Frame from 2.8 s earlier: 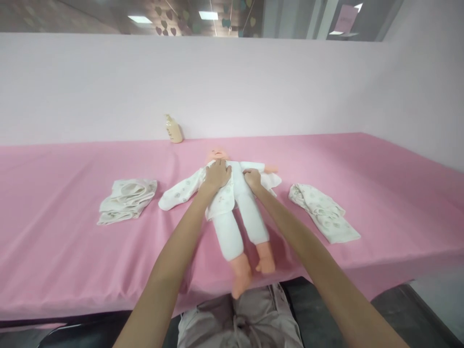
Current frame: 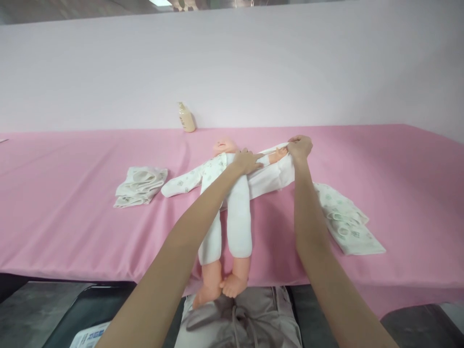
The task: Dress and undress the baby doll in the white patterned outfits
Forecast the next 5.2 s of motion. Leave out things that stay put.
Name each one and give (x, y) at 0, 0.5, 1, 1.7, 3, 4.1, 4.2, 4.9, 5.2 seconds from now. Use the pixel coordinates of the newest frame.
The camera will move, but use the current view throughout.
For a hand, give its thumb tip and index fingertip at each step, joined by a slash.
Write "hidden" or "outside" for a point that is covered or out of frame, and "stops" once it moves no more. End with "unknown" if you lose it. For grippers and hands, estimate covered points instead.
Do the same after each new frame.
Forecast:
baby doll: (229, 198) (228, 198) (228, 202) (229, 201) (234, 192) (233, 184) (233, 184) (233, 183) (230, 185)
white patterned baby shirt: (236, 172) (238, 172) (232, 185) (230, 180) (225, 174) (227, 174) (226, 177) (228, 181) (222, 177)
white patterned baby pants: (345, 220) (345, 220) (345, 220) (345, 220) (345, 220) (345, 220) (345, 220) (345, 220) (334, 216)
left hand: (263, 164)/(262, 156) (260, 160)/(262, 152) (240, 159)/(243, 154) (221, 171)/(213, 158) (231, 192)/(229, 176) (194, 175)/(200, 176) unknown
right hand: (293, 149)/(288, 143) (271, 145)/(268, 137) (233, 185)/(221, 183) unknown

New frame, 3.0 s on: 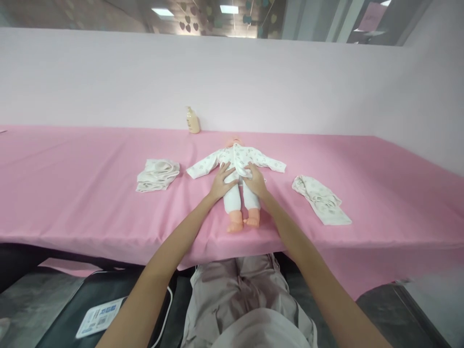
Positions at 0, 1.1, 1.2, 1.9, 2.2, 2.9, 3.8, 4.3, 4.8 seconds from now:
white patterned baby pants: (321, 199) (321, 199) (321, 199) (321, 199) (316, 197) (264, 232) (246, 197) (237, 203) (236, 196)
left hand: (237, 180)/(235, 168) (207, 165)/(211, 168) unknown
right hand: (245, 176)/(244, 169) (272, 168)/(285, 164) (269, 168)/(281, 162) (275, 173)/(281, 166) (315, 197)/(316, 193) (274, 231)/(265, 219) (256, 152)/(256, 144) (229, 164)/(229, 163) (231, 158)/(228, 157)

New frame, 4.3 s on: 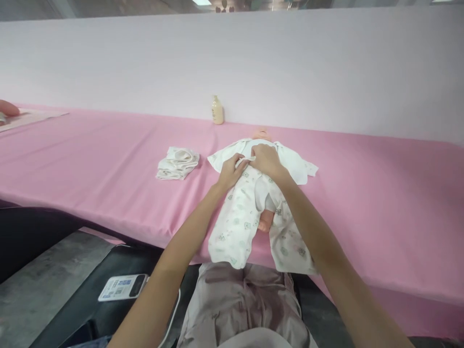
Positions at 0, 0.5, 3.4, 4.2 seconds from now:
white patterned baby pants: (255, 205) (255, 198) (266, 191) (264, 189)
left hand: (247, 161)/(246, 162) (238, 158)/(238, 156) (239, 163)/(241, 158) (229, 155)/(236, 155)
right hand: (252, 160)/(252, 158) (255, 153)/(252, 151) (242, 160)/(242, 158) (233, 151)/(239, 157)

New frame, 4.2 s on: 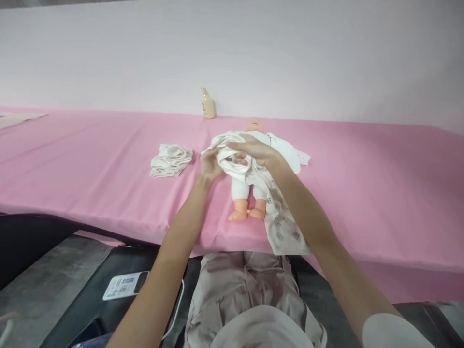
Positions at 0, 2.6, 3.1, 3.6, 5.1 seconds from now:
white patterned baby pants: (257, 179) (259, 191) (260, 193) (262, 197) (255, 190)
left hand: (221, 148)/(228, 148) (228, 146)/(234, 141) (227, 141)/(235, 139) (243, 162)/(240, 155) (248, 157)/(247, 164)
right hand: (224, 143)/(231, 149) (241, 201)/(219, 199) (257, 171)/(253, 164) (257, 162)/(256, 162) (256, 164)/(255, 159)

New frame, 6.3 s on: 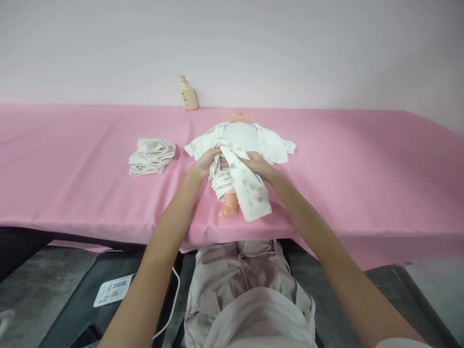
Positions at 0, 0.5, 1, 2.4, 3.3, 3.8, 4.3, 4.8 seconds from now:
white patterned baby pants: (240, 180) (236, 179) (238, 177) (236, 174) (237, 172) stops
left hand: (228, 148)/(234, 153) (220, 147)/(232, 147) (238, 168)/(240, 156) (233, 157)/(239, 157) (228, 170)/(237, 160) (230, 167)/(231, 165) (232, 159)/(223, 168) (230, 156)/(221, 166)
right hand: (235, 159)/(235, 161) (237, 163)/(236, 161) (239, 158)/(238, 154) (241, 159)/(235, 154) (245, 165)/(237, 156) (244, 162)/(248, 165) (256, 144)/(249, 148) (251, 164)/(247, 149)

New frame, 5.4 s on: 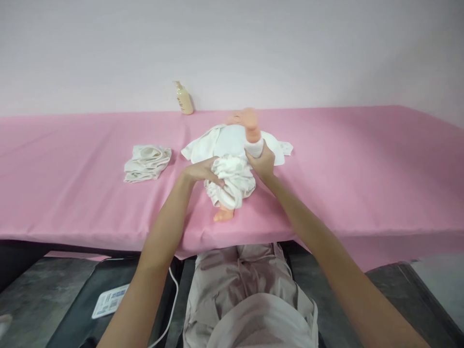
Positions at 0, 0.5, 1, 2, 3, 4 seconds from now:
white patterned baby pants: (231, 181) (215, 175) (232, 173) (248, 172) (245, 176) (240, 182)
left hand: (224, 188)/(228, 179) (202, 174)/(200, 165) (232, 163)/(234, 145) (253, 164)/(252, 148) (268, 215)/(267, 214) (219, 158)/(218, 161)
right hand: (245, 151)/(254, 140) (242, 162)/(237, 155) (243, 162)/(241, 156) (246, 155)/(244, 151) (260, 143)/(261, 152) (252, 158)/(258, 163)

